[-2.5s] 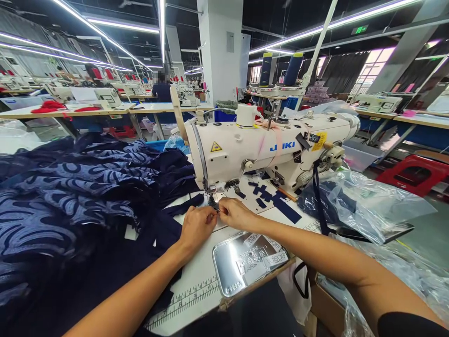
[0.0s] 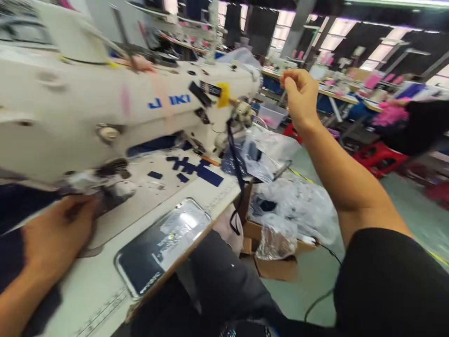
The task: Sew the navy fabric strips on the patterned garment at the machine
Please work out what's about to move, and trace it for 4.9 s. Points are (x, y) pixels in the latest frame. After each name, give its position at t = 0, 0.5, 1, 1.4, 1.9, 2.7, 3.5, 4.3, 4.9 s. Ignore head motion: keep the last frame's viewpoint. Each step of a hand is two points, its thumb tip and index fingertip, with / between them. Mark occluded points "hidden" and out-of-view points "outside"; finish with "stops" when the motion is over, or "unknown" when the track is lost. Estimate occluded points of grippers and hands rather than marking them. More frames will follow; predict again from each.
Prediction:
thin sewing thread: (89, 212) (87, 215) (85, 219) (93, 216) (95, 221) (98, 228) (105, 203) stops
right hand: (287, 83)/(282, 80) (249, 218)/(240, 225) (86, 221)/(98, 226) (100, 223)/(107, 224) (96, 253)/(111, 250) (91, 227)/(109, 233) (114, 199)/(107, 206) (107, 205)/(106, 207) (105, 207)/(108, 208)

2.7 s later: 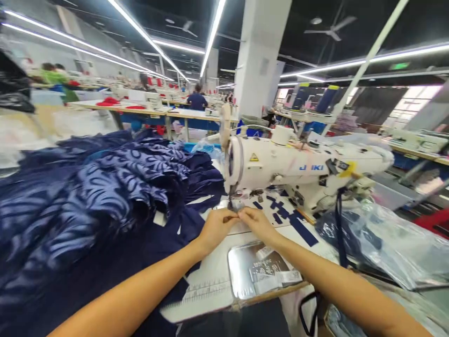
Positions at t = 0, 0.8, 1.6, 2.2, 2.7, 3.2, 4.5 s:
thin sewing thread: (238, 215) (232, 202) stops
left hand: (238, 218)/(241, 222) (228, 204)/(230, 205) stops
right hand: (238, 213)/(239, 222) (236, 202)/(230, 204) stops

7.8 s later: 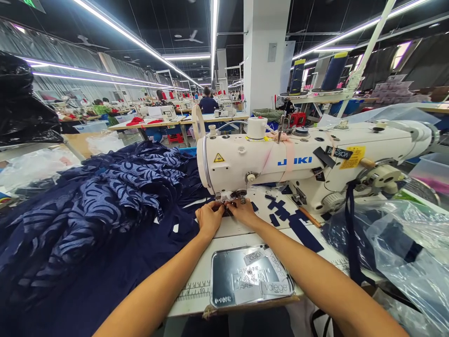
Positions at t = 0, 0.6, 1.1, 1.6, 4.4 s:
left hand: (221, 206)/(224, 206) (221, 206)/(224, 206) (221, 206)/(223, 206) (221, 207)/(224, 207) (146, 331)/(167, 331)
right hand: (227, 203)/(226, 204) (227, 204)/(224, 205) (227, 205)/(225, 206) (227, 206)/(223, 207) outside/(165, 319)

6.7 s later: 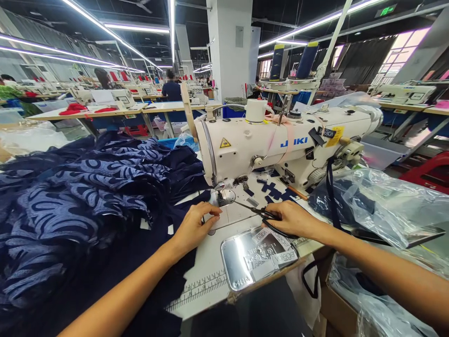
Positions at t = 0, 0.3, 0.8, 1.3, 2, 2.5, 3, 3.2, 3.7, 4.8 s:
black-handled scissors: (262, 213) (285, 206) (286, 199) stops
thin sewing thread: (220, 210) (222, 213) (231, 209) (227, 208) (226, 214) (220, 196) stops
left hand: (217, 217)/(221, 215) (212, 220)/(223, 222) (229, 220)/(230, 226) (223, 209)/(225, 215) (223, 219)/(230, 224) (214, 199)/(217, 199) stops
right hand: (263, 223)/(271, 224) (286, 209)/(293, 211) (288, 204)/(294, 202) (234, 212)/(232, 213) (228, 218)/(230, 221) (224, 194)/(225, 198) (224, 196)/(221, 199) stops

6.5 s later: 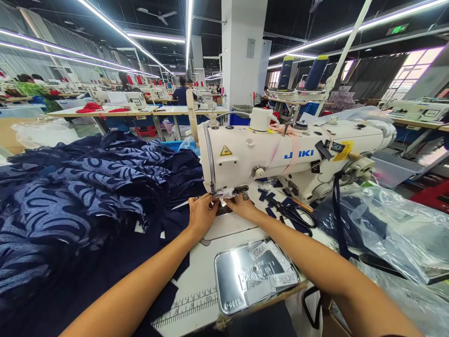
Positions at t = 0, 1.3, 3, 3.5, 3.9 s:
thin sewing thread: (219, 199) (226, 209) hidden hidden hidden
left hand: (217, 202)/(220, 203) (220, 211)/(224, 212) (207, 204)/(211, 207) stops
right hand: (225, 200)/(226, 203) (236, 213)/(232, 217) (239, 193)/(236, 195) (243, 196)/(240, 197) (241, 196)/(239, 198)

